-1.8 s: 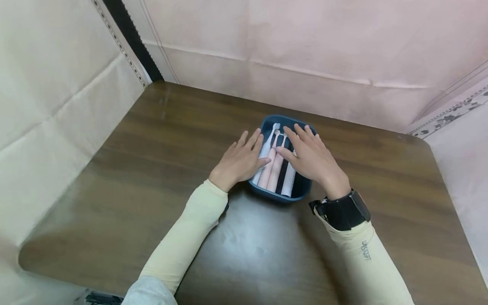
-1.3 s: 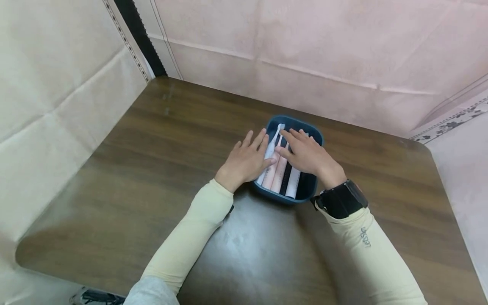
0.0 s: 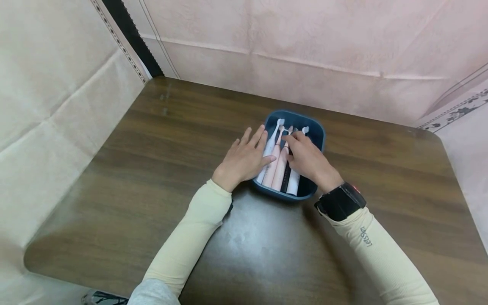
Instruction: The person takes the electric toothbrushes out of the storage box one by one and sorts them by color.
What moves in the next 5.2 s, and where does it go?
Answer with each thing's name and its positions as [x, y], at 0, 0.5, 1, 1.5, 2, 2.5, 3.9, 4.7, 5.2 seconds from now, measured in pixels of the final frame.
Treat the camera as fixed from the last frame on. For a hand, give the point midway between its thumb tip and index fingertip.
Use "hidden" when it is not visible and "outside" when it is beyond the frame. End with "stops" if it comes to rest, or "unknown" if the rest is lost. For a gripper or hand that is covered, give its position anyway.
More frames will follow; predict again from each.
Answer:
white electric toothbrush: [296, 168] [294, 159] [296, 157] [300, 154] [302, 152] [312, 137] [377, 121] [359, 128] [354, 131]
right hand: [282, 147] [285, 147] [292, 143] [290, 146] [293, 147] [308, 129] [375, 113] [359, 120] [355, 123]

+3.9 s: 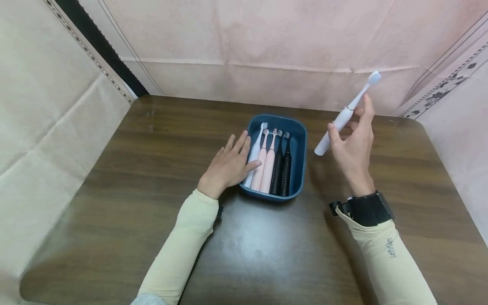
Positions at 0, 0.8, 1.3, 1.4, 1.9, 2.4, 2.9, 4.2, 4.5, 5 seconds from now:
white electric toothbrush: [345, 116] [332, 124] [329, 127] [329, 127] [328, 128] [325, 130] [324, 130] stops
right hand: [345, 108] [333, 116] [331, 120] [331, 120] [329, 120] [327, 122] [325, 123] [320, 126] [321, 125] [324, 127]

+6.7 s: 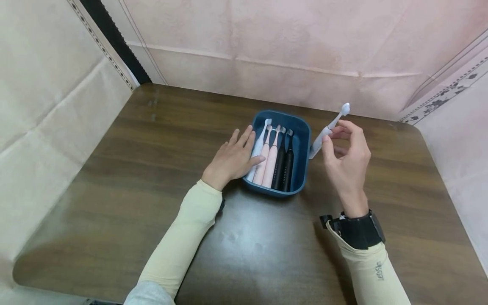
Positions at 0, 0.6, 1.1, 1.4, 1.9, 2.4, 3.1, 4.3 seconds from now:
right hand: [330, 128] [289, 116] [275, 117] [269, 121] [264, 128] [258, 136] [253, 142] [253, 143]

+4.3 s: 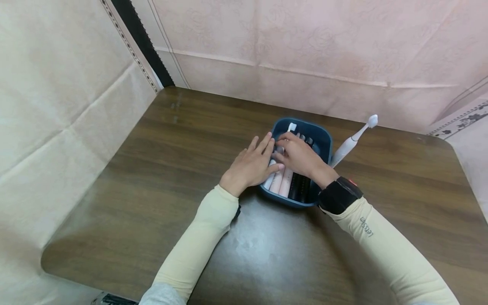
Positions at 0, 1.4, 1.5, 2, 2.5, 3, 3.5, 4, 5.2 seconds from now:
white electric toothbrush: [276, 156] [280, 151] [280, 150] [284, 149] [296, 141] [321, 134] [376, 133] [412, 134] [370, 144]
right hand: [272, 150] [277, 148] [277, 147] [279, 145] [289, 136] [314, 131] [363, 130] [401, 127] [363, 140]

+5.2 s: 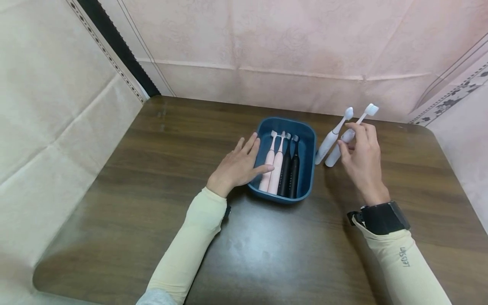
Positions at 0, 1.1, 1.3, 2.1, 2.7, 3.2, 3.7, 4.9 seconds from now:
right hand: [343, 133] [340, 137] [340, 138] [339, 138] [344, 144] [355, 150] [340, 139] [280, 147]

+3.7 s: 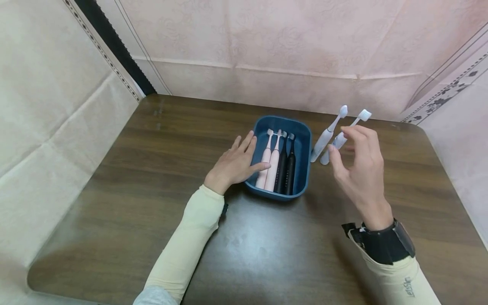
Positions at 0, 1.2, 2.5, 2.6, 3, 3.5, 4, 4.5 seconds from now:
right hand: [335, 137] [276, 145] [276, 154] [275, 154] [274, 152] [273, 149] [275, 150] [275, 153]

